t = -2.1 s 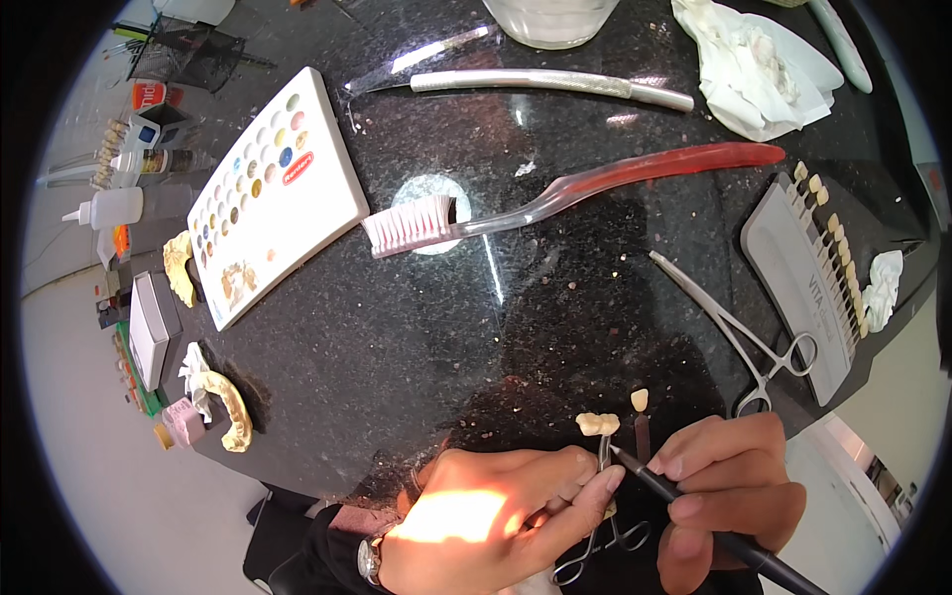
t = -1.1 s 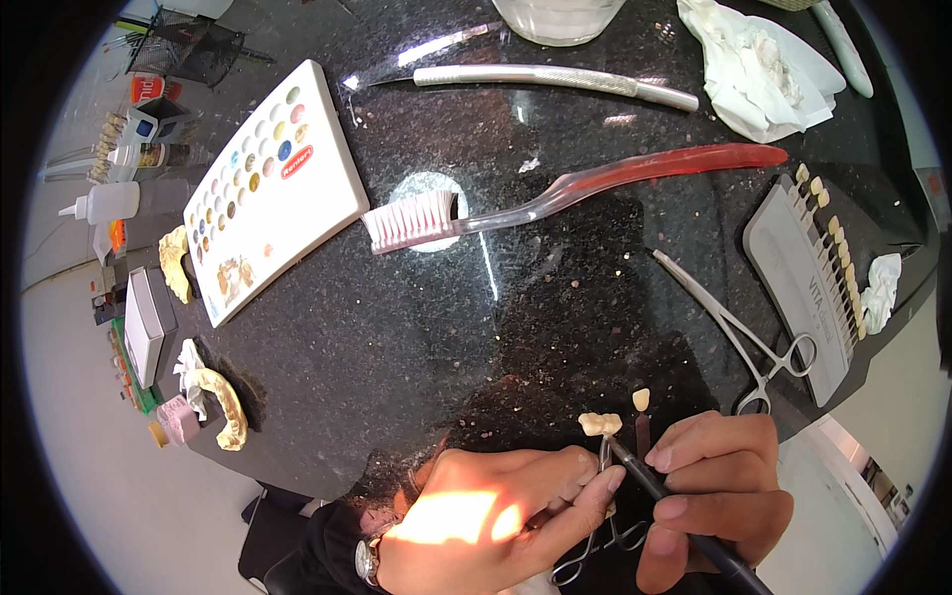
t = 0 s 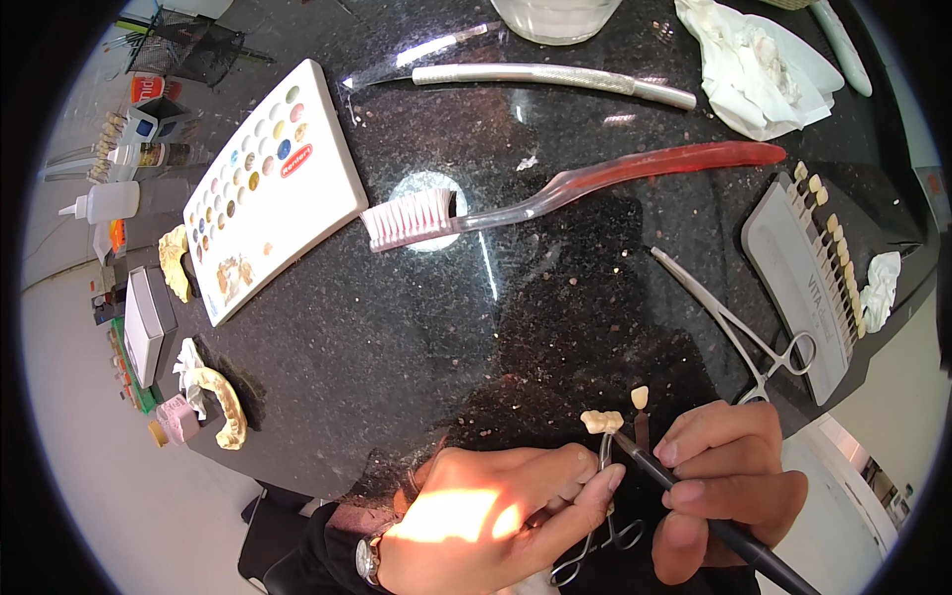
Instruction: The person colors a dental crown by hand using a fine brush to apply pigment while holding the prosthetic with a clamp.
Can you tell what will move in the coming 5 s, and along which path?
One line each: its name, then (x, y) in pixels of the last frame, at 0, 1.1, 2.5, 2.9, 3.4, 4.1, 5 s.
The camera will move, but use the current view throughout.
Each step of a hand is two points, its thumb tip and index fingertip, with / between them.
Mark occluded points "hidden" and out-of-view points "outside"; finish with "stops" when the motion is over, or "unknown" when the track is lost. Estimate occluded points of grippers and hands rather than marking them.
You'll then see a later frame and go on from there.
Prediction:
black fine brush: (714, 519) (717, 523) (722, 523) (722, 520) (719, 526) (756, 534) (702, 554)
ivory dental crown bridge: (601, 421) (602, 421) (599, 420) (599, 420) (602, 421) (593, 417) (576, 408)
left hand: (628, 492)/(594, 510) (634, 492)/(594, 512) (612, 486)/(596, 500) (615, 482)/(600, 501) (615, 484)/(599, 501) (615, 477)/(604, 488) (603, 480)/(586, 495)
right hand: (643, 531)/(696, 487) (658, 528)/(701, 494) (643, 532)/(697, 487) (654, 528)/(702, 487) (646, 532)/(694, 487) (714, 562)/(749, 519) (651, 531)/(681, 521)

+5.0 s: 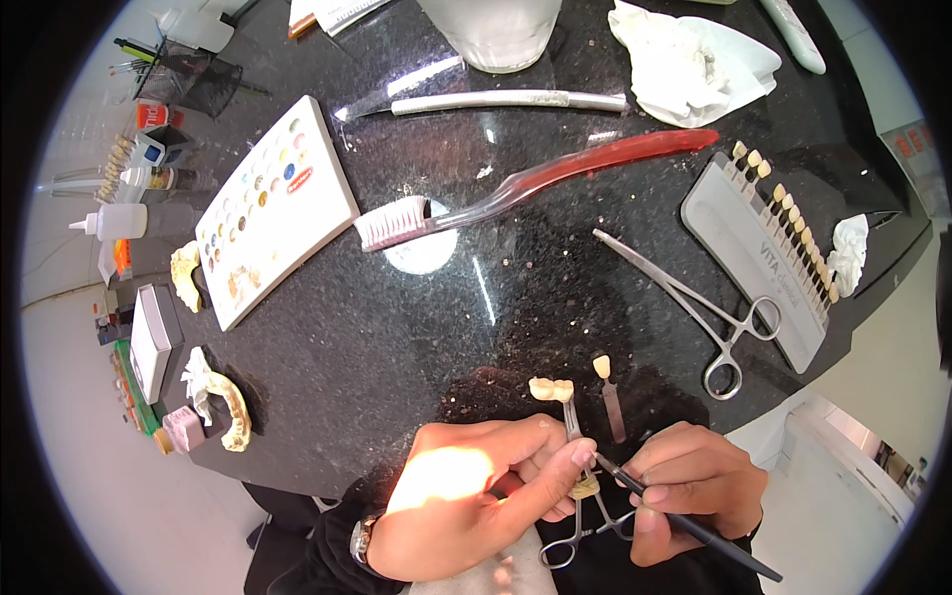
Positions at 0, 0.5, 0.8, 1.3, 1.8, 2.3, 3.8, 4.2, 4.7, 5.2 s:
black fine brush: (689, 525) (699, 519) (735, 487) (684, 483) (685, 487) (684, 488) (690, 486) (694, 492) (688, 521) (684, 528)
ivory dental crown bridge: (550, 390) (550, 388) (557, 383) (568, 390) (569, 393) (569, 391) (571, 393) (569, 392) (559, 387) (555, 384)
right hand: (634, 505)/(661, 491) (659, 502)/(672, 490) (700, 481)/(726, 445) (611, 464)/(646, 449) (610, 470)/(642, 449) (615, 466)/(643, 450) (616, 466)/(643, 450) (612, 472)/(643, 451) (634, 521)/(668, 512) (626, 516)/(646, 516)

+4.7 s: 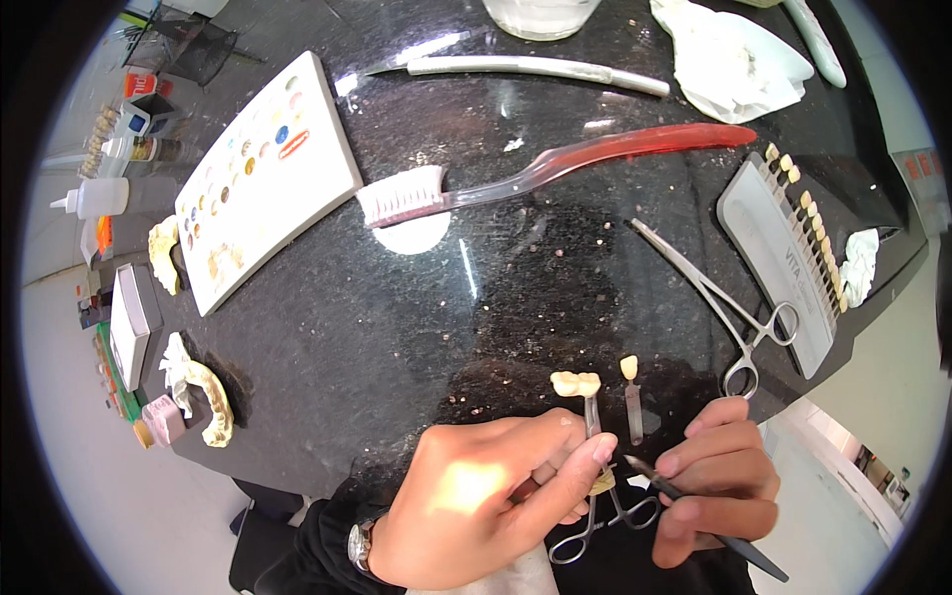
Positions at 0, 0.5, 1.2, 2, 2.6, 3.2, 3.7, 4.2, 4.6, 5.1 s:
black fine brush: (708, 524) (701, 530) (690, 578) (707, 563) (760, 477) (711, 499) stops
left hand: (598, 447)/(586, 466) (595, 448)/(580, 473) (599, 450)/(573, 474) (594, 447)/(568, 474) (598, 445)/(566, 475) (587, 455)/(575, 467) (595, 454)/(579, 468) (604, 453)/(593, 468) stops
right hand: (654, 524)/(689, 515) (642, 518)/(665, 518) (609, 590)/(639, 571) (636, 563)/(667, 551) (701, 469)/(734, 439) (631, 478)/(647, 445) (631, 486)/(646, 450) stops

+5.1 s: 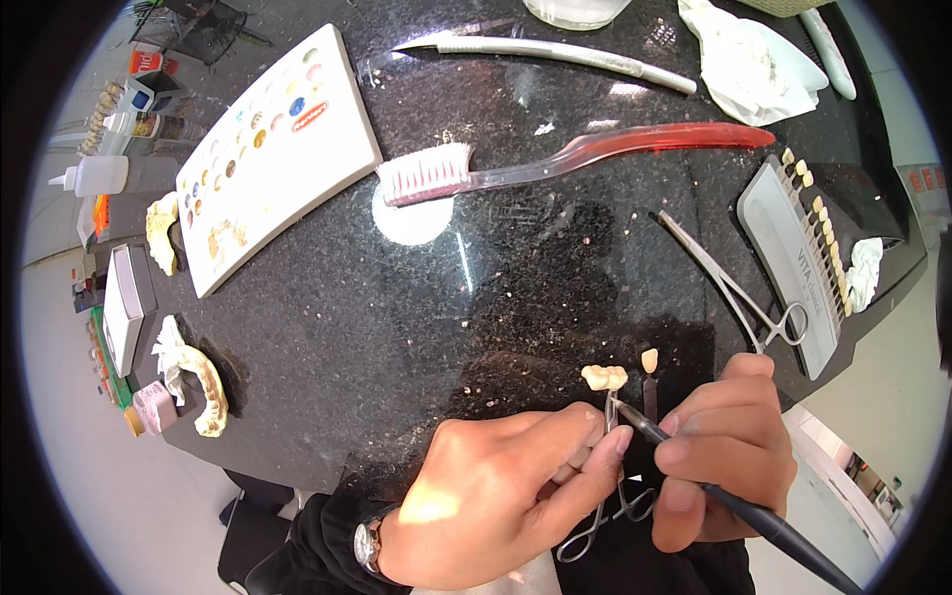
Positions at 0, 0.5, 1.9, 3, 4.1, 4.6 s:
black fine brush: (732, 501) (733, 501) (732, 492) (766, 503) (768, 510) (771, 510)
ivory dental crown bridge: (604, 378) (606, 378) (606, 377) (607, 375) (593, 368) (584, 367)
left hand: (617, 446)/(605, 465) (617, 448)/(606, 466) (620, 453)/(610, 464) (610, 446)/(585, 463) stops
right hand: (655, 485)/(671, 448) (655, 485)/(671, 448) (658, 475)/(671, 433) (704, 535)/(732, 487) (697, 537)/(705, 496) (733, 549)/(734, 501)

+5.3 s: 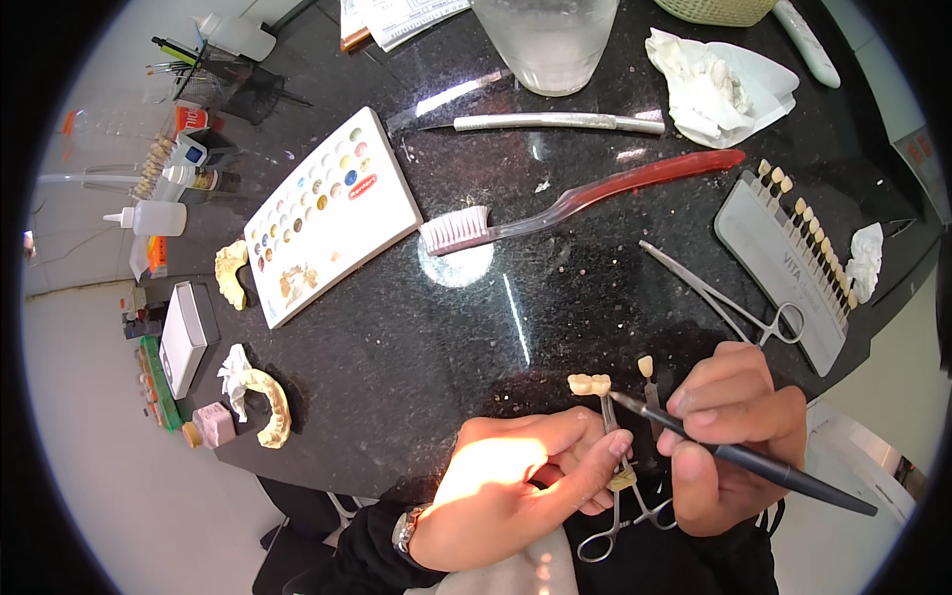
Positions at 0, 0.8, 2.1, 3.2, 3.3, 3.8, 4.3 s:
black fine brush: (742, 457) (733, 447) (756, 447) (829, 433) (829, 454) (224, 526) (305, 95)
metal clamp with yellow band: (620, 477) (624, 477) (622, 476) (484, 526) (468, 527) (369, 493) (259, 461)
ivory dental crown bridge: (589, 384) (596, 385) (593, 383) (458, 434) (437, 432) (342, 412) (263, 384)
left hand: (619, 447)/(603, 472) (620, 447)/(597, 474) (622, 446)/(602, 465) (479, 502)/(478, 502) (460, 500)/(463, 502) (355, 461)/(375, 476) (257, 438)/(265, 452)
right hand: (663, 450)/(699, 420) (650, 441)/(678, 411) (695, 442)/(725, 417) (833, 427)/(837, 385) (831, 450)/(835, 406) (154, 468)/(301, 342) (299, 137)/(310, 121)

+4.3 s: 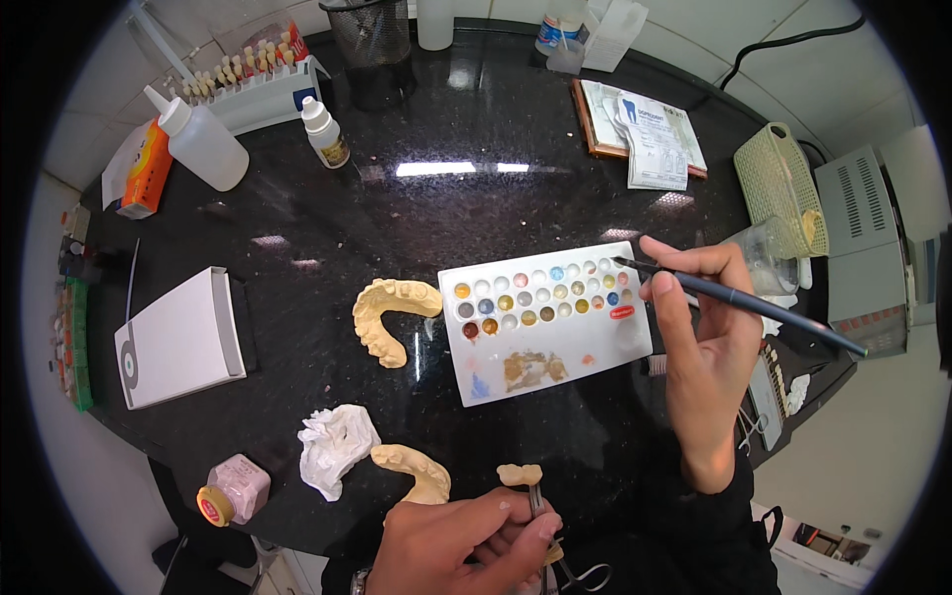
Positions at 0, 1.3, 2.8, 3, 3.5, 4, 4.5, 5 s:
black fine brush: (739, 299) (693, 229) (671, 515) (664, 515) (668, 515) (669, 517) stops
metal clamp with yellow band: (549, 550) (544, 543) (588, 556) (585, 558) (582, 558) (574, 557) (563, 556) (555, 557)
ivory dental crown bridge: (519, 475) (534, 481) (583, 477) (582, 478) (581, 477) (576, 480) (577, 482) (569, 479)
left hand: (546, 530)/(541, 541) (547, 523)/(530, 524) (585, 530)/(601, 535) (583, 532)/(603, 532) (578, 529)/(602, 525) (570, 528)/(582, 543) (554, 532)/(571, 533) (556, 537)/(577, 516)
right hand: (666, 278)/(674, 271) (614, 259)/(623, 256) (640, 521)/(668, 495) (634, 522)/(661, 495) (635, 517)/(661, 500) (627, 525)/(650, 506) stops

